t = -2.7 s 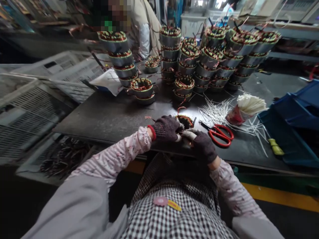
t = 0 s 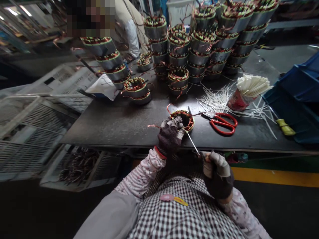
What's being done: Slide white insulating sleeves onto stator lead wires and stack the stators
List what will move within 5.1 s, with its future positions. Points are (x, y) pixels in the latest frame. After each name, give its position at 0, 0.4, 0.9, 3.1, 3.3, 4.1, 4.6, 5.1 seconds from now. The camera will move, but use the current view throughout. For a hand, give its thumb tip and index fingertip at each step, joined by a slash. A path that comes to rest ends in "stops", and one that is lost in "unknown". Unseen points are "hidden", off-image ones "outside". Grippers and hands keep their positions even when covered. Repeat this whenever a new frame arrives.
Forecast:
white insulating sleeve: (193, 144) (189, 135) (189, 129) hidden (209, 121) hidden hidden hidden
white insulating sleeve: hidden hidden hidden hidden hidden hidden (192, 127) (196, 144)
left hand: (181, 128)/(181, 119) (183, 127)/(183, 123) (186, 129)/(186, 128) (176, 129)/(182, 131) (176, 136)/(185, 135) (189, 131)/(189, 130) (186, 126)/(185, 120) (184, 127)/(184, 123)
right hand: (204, 161)/(202, 155) (196, 136)/(194, 135) (188, 130)/(186, 130) unknown

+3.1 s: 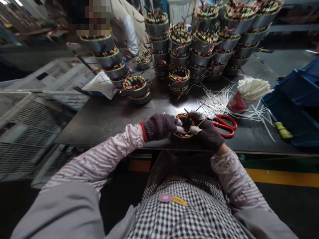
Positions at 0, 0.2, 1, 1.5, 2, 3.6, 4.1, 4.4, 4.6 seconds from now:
white insulating sleeve: hidden hidden hidden (194, 128) (197, 145) (195, 136) (194, 123) hidden hidden
left hand: (176, 130)/(182, 132) (177, 137)/(186, 136) (190, 132)/(190, 131) (186, 127)/(186, 121) (184, 128)/(185, 124) (191, 135)/(191, 134) (178, 132)/(183, 132) (181, 130)/(187, 133) (185, 137)/(187, 137)

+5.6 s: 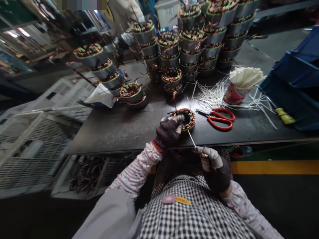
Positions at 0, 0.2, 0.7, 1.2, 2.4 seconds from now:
white insulating sleeve: (192, 139) (189, 139) (188, 138) (189, 136) (188, 128)
left hand: (181, 122)/(183, 118) (181, 124)/(183, 118) (182, 127)/(184, 119) (181, 126)/(184, 117) (185, 130)/(188, 128)
right hand: (201, 155)/(194, 153) (198, 150)/(192, 146) (199, 149)/(193, 146) (197, 148)/(191, 142) (186, 130)/(186, 131)

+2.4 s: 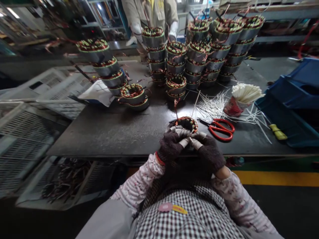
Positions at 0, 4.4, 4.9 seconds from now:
copper-wound stator: (185, 128) (178, 74) (177, 75)
copper-wound stator: (133, 94) (133, 94) (144, 109)
red-handled scissors: (219, 129) (214, 129) (210, 131)
left hand: (188, 138)/(190, 137) (171, 79)/(160, 69) (157, 122)/(149, 115)
right hand: (190, 140)/(188, 140) (215, 129)/(210, 126) (213, 129)/(211, 127)

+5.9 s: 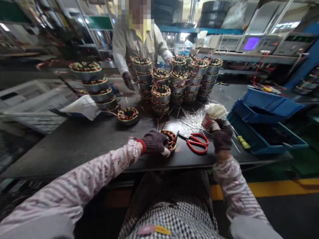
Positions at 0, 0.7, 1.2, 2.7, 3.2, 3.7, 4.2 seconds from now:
white insulating sleeve: hidden hidden (176, 159) (174, 145) (184, 143) (192, 141) hidden
left hand: (167, 154)/(164, 149) (166, 149)/(167, 147) (166, 147)/(167, 141) (174, 153)/(174, 153) (161, 157)/(165, 149) (160, 156)/(169, 157) (172, 150)/(174, 150)
right hand: (211, 119)/(211, 120) (221, 120)/(218, 115) (183, 168)/(179, 163) (172, 138)/(174, 142) unknown

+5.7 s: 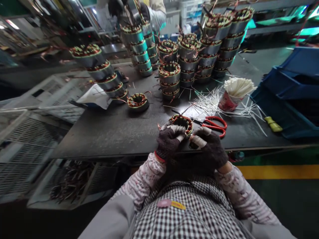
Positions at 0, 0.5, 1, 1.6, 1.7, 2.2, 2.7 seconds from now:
left hand: (185, 133)/(185, 132) (185, 135)/(187, 133) (186, 135)/(187, 135) (189, 134)/(189, 131) (189, 135)/(189, 130) (177, 133)/(182, 134) (179, 131)/(183, 122)
right hand: (190, 138)/(190, 137) (188, 134)/(184, 132) (188, 128)/(191, 133) (228, 91)/(231, 91) (228, 91)/(229, 91) (227, 88)/(229, 90) unknown

